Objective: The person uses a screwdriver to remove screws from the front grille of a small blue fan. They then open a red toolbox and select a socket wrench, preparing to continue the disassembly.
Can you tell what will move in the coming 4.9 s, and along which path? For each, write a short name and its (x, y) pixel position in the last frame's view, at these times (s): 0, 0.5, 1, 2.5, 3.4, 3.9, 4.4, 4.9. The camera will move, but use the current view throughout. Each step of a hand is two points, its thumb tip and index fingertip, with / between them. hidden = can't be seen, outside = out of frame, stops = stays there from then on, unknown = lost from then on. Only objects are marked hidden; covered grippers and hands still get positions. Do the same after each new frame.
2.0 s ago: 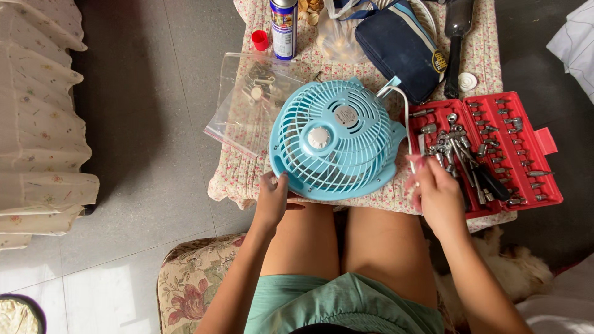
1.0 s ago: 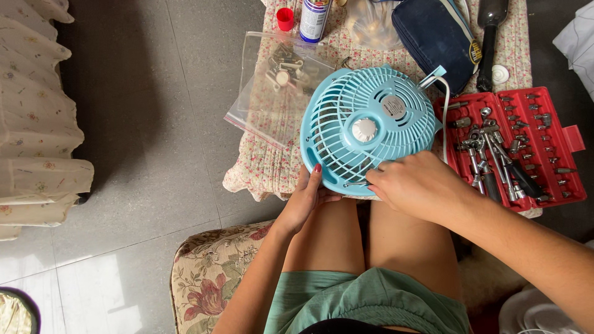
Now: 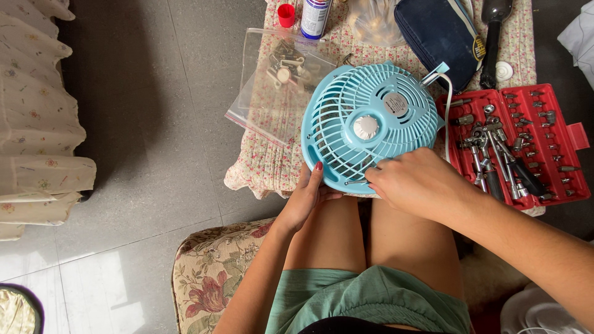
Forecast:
small blue fan: (371, 129) (371, 128) (368, 129) (367, 127) (367, 128) (365, 125) (364, 124) (365, 117)
black-handled screwdriver: hidden (362, 181) hidden (367, 164) (368, 160) (368, 165) (362, 163) hidden
left hand: (318, 163)/(323, 155) (318, 163)/(324, 157) (318, 174)/(299, 161) (361, 179)/(368, 166) (364, 177)/(368, 162) (369, 178)/(361, 161) (356, 174)/(354, 160) (306, 151)/(328, 166)
right hand: (376, 186)/(382, 181) (364, 183)/(373, 173) (361, 179)/(386, 191) (359, 171)/(388, 159) (369, 172)/(383, 151) (370, 165)/(399, 158) (367, 173)/(371, 154) (364, 175)/(368, 168)

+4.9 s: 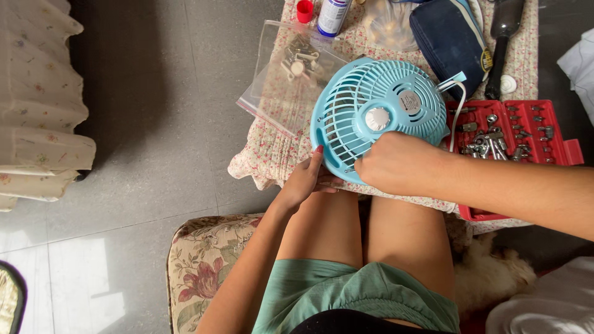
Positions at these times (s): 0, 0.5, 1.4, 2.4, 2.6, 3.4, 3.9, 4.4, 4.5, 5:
black-handled screwdriver: hidden hidden hidden (385, 185) (388, 184) (395, 179) (384, 180) (405, 186) (389, 179) (386, 179)
left hand: (318, 147)/(337, 165) (323, 151)/(337, 168) (330, 152)/(339, 164) (394, 200)/(410, 204) (361, 204)/(372, 218) (342, 162)/(359, 173) (343, 159)/(359, 171) (344, 156)/(357, 164) stops
right hand: (376, 174)/(379, 168) (366, 176)/(378, 193) (371, 177)/(374, 192) (389, 185)/(394, 200) (393, 190)/(402, 203) (410, 186)/(413, 180) (410, 183)/(410, 179) (401, 181)/(406, 196) (398, 182)/(405, 188) (399, 187)/(405, 183)

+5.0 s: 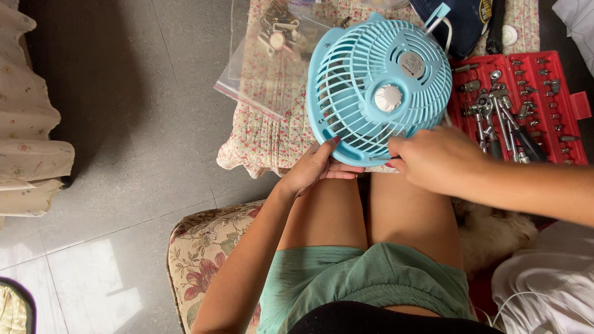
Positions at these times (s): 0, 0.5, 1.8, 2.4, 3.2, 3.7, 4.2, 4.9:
right hand: (398, 166)/(404, 161) (398, 164)/(400, 158) (413, 165)/(407, 150) (390, 160)/(389, 158) (403, 156)/(403, 148) (398, 165)/(400, 162) (420, 156)/(411, 145) (395, 163)/(395, 164)

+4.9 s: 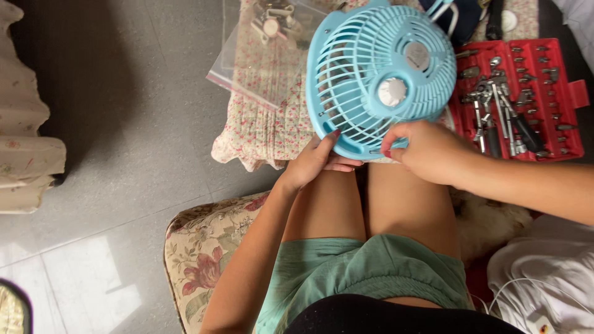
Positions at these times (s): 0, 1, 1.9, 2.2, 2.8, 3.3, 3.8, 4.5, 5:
small blue fan: (381, 82) (379, 83) (379, 87) (375, 84) (364, 83) (361, 83) (362, 81) (363, 81) (361, 90)
black-handled screwdriver: (380, 151) (379, 150) (409, 166) (449, 151) (437, 124) (433, 119) (432, 119) (419, 125) (418, 134)
left hand: (335, 130)/(350, 139) (334, 129)/(352, 143) (335, 132)/(351, 142) (323, 126)/(327, 129) (298, 110)/(308, 120) (296, 110)/(309, 125) (297, 108)/(309, 122) (297, 109)/(303, 118) (299, 111)/(307, 120)
right hand: (391, 156)/(391, 157) (412, 149)/(397, 141) (391, 158)/(383, 171) (442, 155)/(447, 162) (468, 125)/(453, 116) (464, 119)/(448, 113) (464, 119)/(450, 114) (441, 125)/(445, 122) (431, 133)/(437, 134)

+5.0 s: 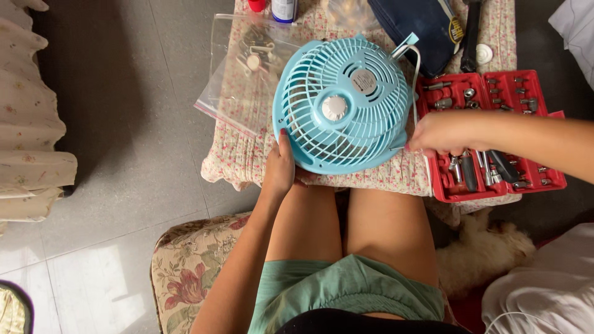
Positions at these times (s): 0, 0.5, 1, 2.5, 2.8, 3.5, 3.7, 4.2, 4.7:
small blue fan: (343, 105) (342, 93) (341, 92) (354, 108) (353, 109) (352, 119) (352, 117) (357, 112) (354, 112)
black-handled screwdriver: (401, 148) (405, 140) (410, 136) (420, 141) (419, 141) (426, 129) (429, 126) (396, 168) (370, 165)
left hand: (282, 125)/(294, 133) (284, 123)/(287, 134) (286, 126)/(297, 136) (281, 131)/(290, 141) (283, 114)/(295, 134) (313, 163)/(322, 156) (316, 164)/(323, 163) (323, 158)/(332, 145) (326, 160)/(333, 146)
right hand: (412, 147)/(419, 148) (417, 144)/(423, 148) (418, 143)/(423, 141) (412, 150)/(416, 129) (401, 154)/(413, 130) (413, 135)/(413, 116) (417, 132)/(418, 111) (401, 181)/(397, 163) (380, 175)/(384, 163)

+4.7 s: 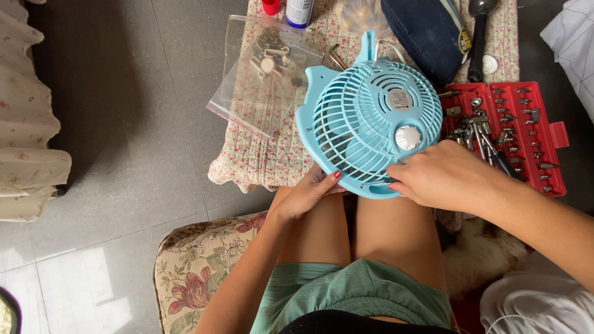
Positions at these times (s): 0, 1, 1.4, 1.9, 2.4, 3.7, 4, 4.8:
black-handled screwdriver: (384, 180) (374, 183) (370, 181) (374, 182) (376, 178) (410, 181) (358, 166) (289, 151)
left hand: (338, 173)/(342, 159) (341, 169)/(346, 158) (334, 162)/(342, 155) (332, 155)/(341, 147) (333, 153)/(342, 147) (322, 140)/(331, 141) (291, 145)/(297, 143) (280, 126)/(265, 120)
right hand: (395, 190)/(398, 178) (383, 187)/(403, 178) (396, 184)/(391, 176) (377, 186)/(394, 192) (391, 189)/(395, 178) (413, 186)/(403, 172) (359, 179)/(363, 163) (454, 166)/(438, 162)

